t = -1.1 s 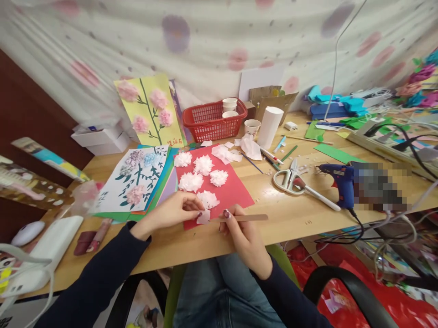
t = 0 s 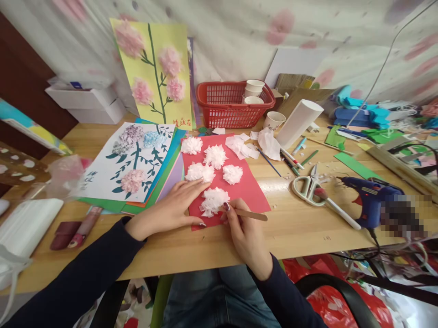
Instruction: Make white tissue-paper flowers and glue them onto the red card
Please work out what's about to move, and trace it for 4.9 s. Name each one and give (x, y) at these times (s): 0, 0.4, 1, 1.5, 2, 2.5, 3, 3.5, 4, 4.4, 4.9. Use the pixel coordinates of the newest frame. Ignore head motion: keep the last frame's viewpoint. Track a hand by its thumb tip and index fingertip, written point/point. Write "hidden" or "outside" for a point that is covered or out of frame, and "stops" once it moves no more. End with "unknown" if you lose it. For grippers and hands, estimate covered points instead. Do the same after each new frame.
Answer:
flat brown tweezers: (245, 213) (281, 217) (291, 214) (294, 216) (269, 236) (250, 226) (242, 222) (262, 219) (246, 219) (236, 213) (248, 214)
small white tissue-paper piece: hidden hidden (259, 152) (258, 143) (218, 225) (217, 216) (209, 209) hidden hidden hidden hidden
left hand: (206, 222)/(212, 184) (206, 211)/(211, 183) (252, 156)/(264, 146) (259, 151)/(255, 135) (218, 218)/(215, 195) (203, 215)/(207, 183) (201, 219)/(208, 182) stops
right hand: (229, 206)/(225, 217) (267, 205)/(255, 218) (284, 203)/(268, 215) (288, 204)/(271, 216) (252, 228)/(244, 240) (233, 218)/(229, 227) (224, 213)/(218, 218) (246, 209)/(238, 220) (230, 212)/(226, 221) (222, 209)/(221, 218) (235, 206)/(231, 221)

